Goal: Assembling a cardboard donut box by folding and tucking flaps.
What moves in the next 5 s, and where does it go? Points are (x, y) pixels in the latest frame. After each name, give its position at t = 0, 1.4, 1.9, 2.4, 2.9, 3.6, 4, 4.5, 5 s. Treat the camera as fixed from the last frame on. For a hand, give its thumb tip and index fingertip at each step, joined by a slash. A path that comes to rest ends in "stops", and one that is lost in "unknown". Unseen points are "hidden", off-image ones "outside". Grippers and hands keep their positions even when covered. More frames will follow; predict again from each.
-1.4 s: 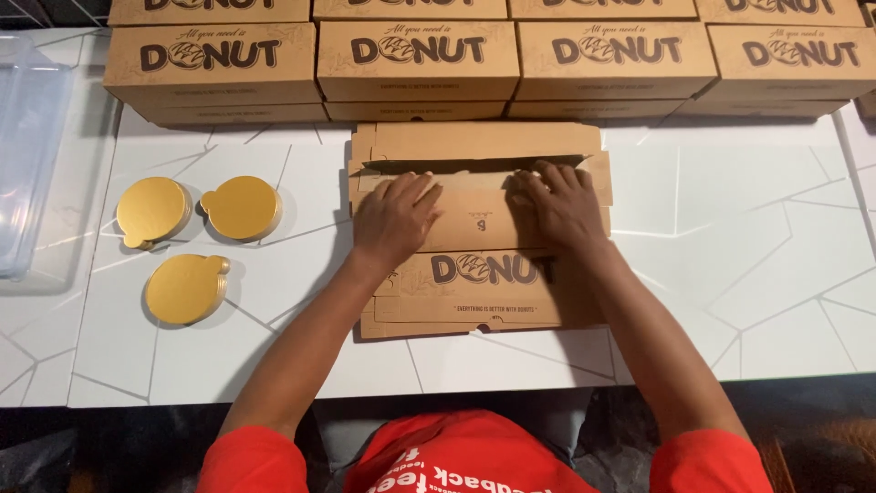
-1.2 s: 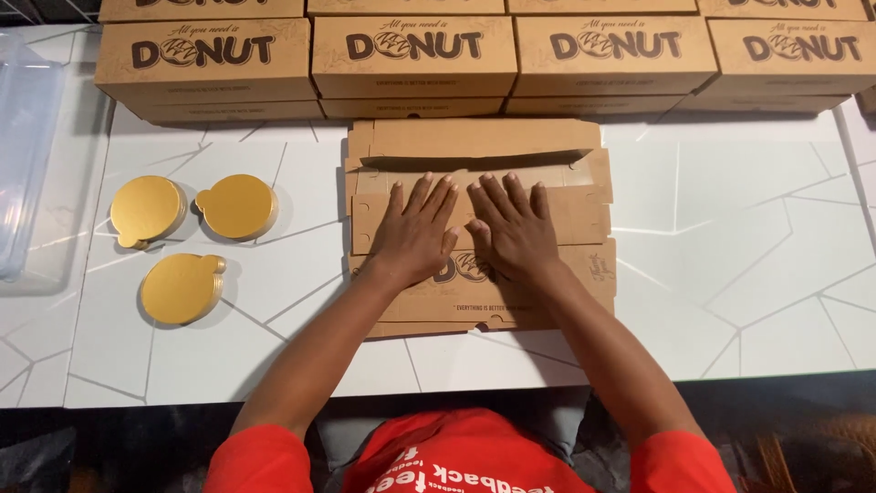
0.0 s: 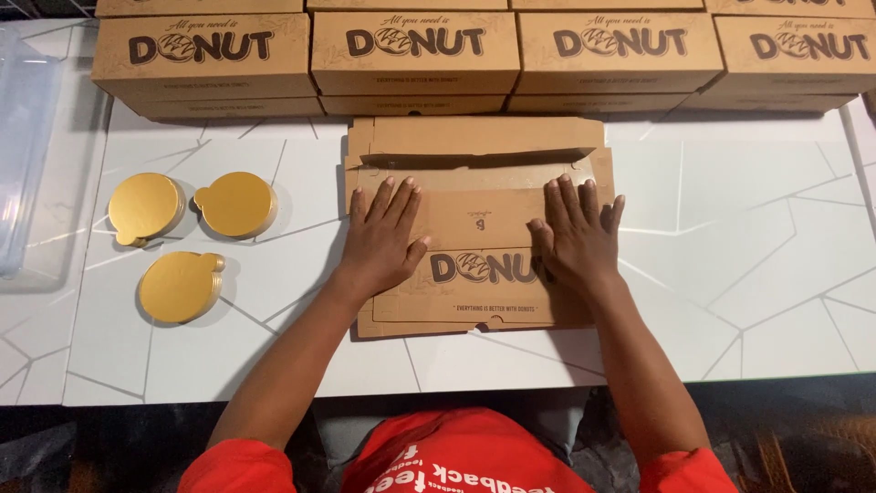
left hand: (428, 239)/(417, 194) (422, 229)/(409, 187) (410, 222)/(401, 186) (452, 224)/(448, 187) (473, 227)/(470, 188) (462, 226)/(467, 188) (435, 225)/(431, 187) (404, 222)/(402, 187) (432, 221)/(434, 185)
right hand: (536, 220)/(553, 186) (525, 225)/(541, 190) (541, 221)/(555, 186) (492, 225)/(502, 188) (480, 226)/(487, 189) (486, 233)/(484, 195) (518, 223)/(526, 190) (549, 225)/(557, 189) (517, 224)/(519, 188)

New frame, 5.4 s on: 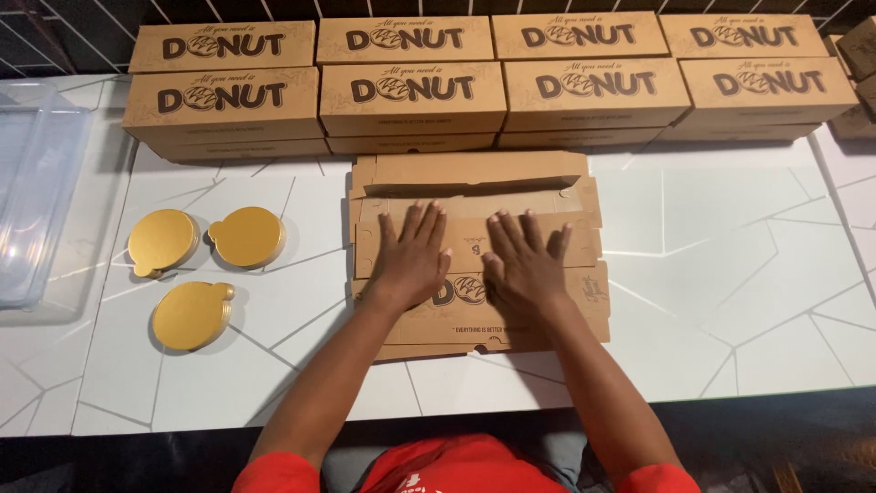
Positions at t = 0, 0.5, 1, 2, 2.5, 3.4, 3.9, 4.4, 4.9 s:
flat brown cardboard donut box blank: (478, 262) (478, 259) (466, 240) stops
left hand: (448, 253)/(442, 216) (416, 270)/(414, 211) (415, 329)/(407, 296) (421, 350)/(408, 331) (465, 310)/(444, 267) (500, 323)/(537, 293) (503, 319)/(536, 294) (503, 316)/(537, 295) (510, 315)/(534, 298)
right hand: (486, 255)/(491, 220) (514, 269)/(529, 202) (529, 314)/(525, 290) (530, 340)/(537, 328) (535, 316)/(537, 311) (548, 323)/(555, 310) (542, 332)/(550, 300) (542, 331)/(549, 298) (557, 286)/(564, 259)

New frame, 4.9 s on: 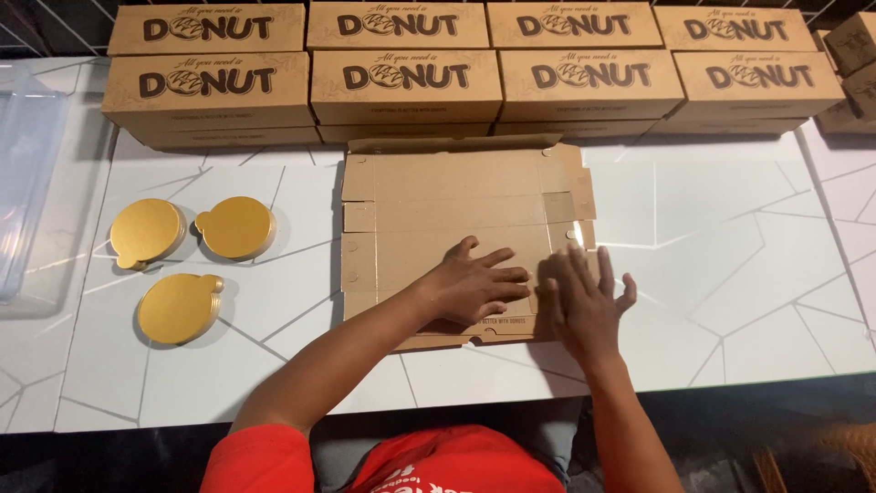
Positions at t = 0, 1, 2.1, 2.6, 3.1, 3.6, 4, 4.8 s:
left hand: (504, 309)/(528, 292) (507, 311)/(523, 245) (507, 310)/(520, 246) (507, 310)/(520, 246) (508, 309)/(519, 247) stops
right hand: (551, 280)/(558, 253) (525, 253)/(536, 219) (524, 249)/(533, 214) (523, 253)/(533, 215) (530, 241)/(539, 208) (535, 233)/(560, 197) (531, 225)/(527, 199) (554, 221)/(551, 202)

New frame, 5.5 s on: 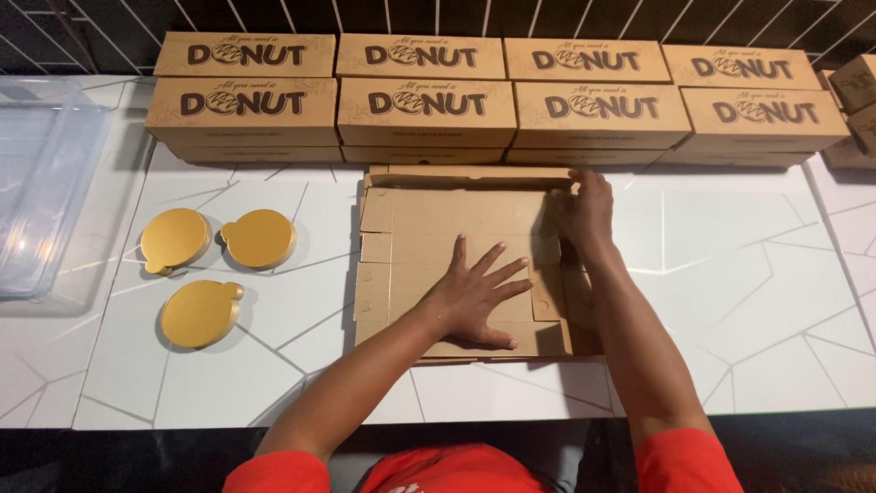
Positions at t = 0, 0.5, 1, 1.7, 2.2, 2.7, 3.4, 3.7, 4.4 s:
left hand: (516, 347)/(529, 285) (516, 347)/(531, 285) (516, 346)/(533, 284) (517, 346)/(530, 286) (517, 347)/(530, 286) (517, 348)/(529, 288) (518, 347)/(529, 285) (522, 324)/(527, 280) (402, 194)/(388, 165)
right hand: (559, 194)/(573, 174) (551, 201)/(546, 168) (549, 183)/(546, 168) (546, 185)/(557, 184) (553, 198)/(548, 188) (550, 215)/(543, 200) (535, 209)/(536, 186) (531, 211)/(534, 185) (529, 210)/(525, 185)

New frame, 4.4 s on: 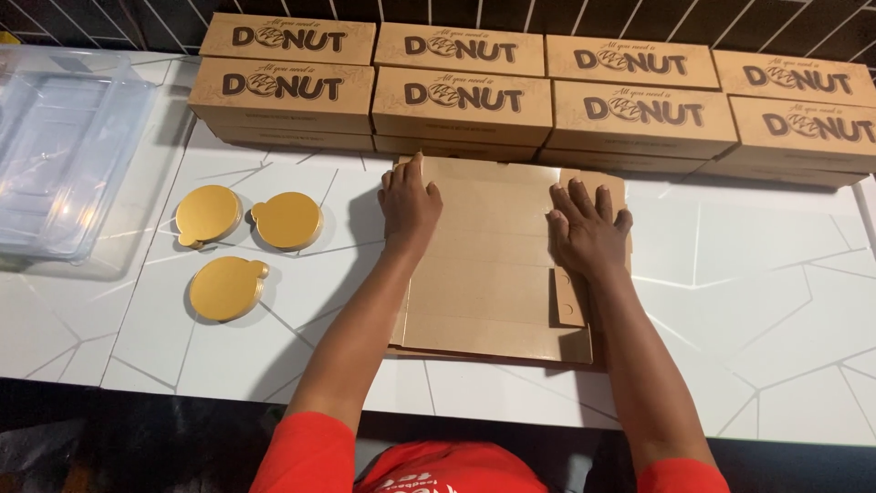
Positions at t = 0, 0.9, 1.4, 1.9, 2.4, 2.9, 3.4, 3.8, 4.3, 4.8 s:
left hand: (430, 187)/(418, 158) (445, 195)/(436, 177) (417, 216)/(402, 198) (420, 194)/(421, 178) (423, 207)/(427, 185) (425, 215)/(430, 185) (421, 213)/(430, 190) (390, 249)/(377, 228) (374, 249)/(378, 224) (414, 247)/(410, 232)

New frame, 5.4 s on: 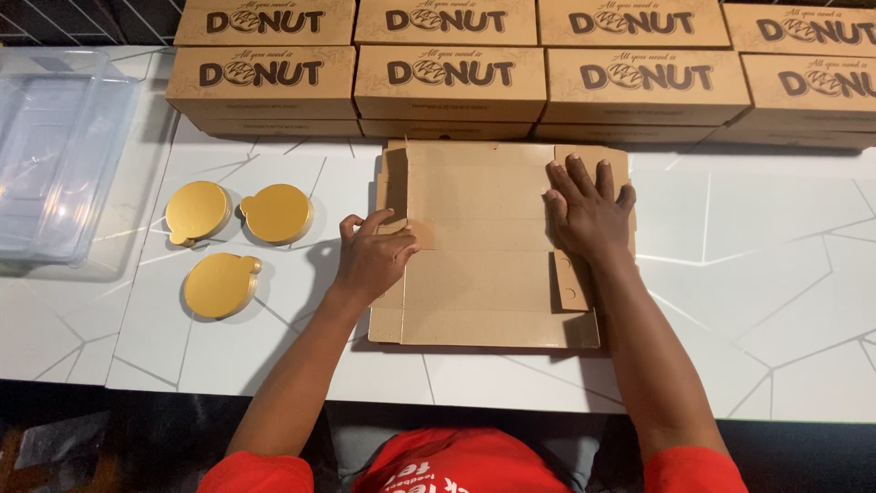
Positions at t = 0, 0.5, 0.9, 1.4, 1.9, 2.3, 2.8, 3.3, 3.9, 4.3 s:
left hand: (417, 245)/(412, 245) (418, 249)/(417, 232) (420, 244)/(418, 227) (382, 257)/(385, 242) (381, 275)/(391, 258) (409, 277)/(415, 256) (416, 274)/(415, 258) (416, 283)/(412, 268) (401, 323)/(414, 270) (423, 320)/(424, 287)

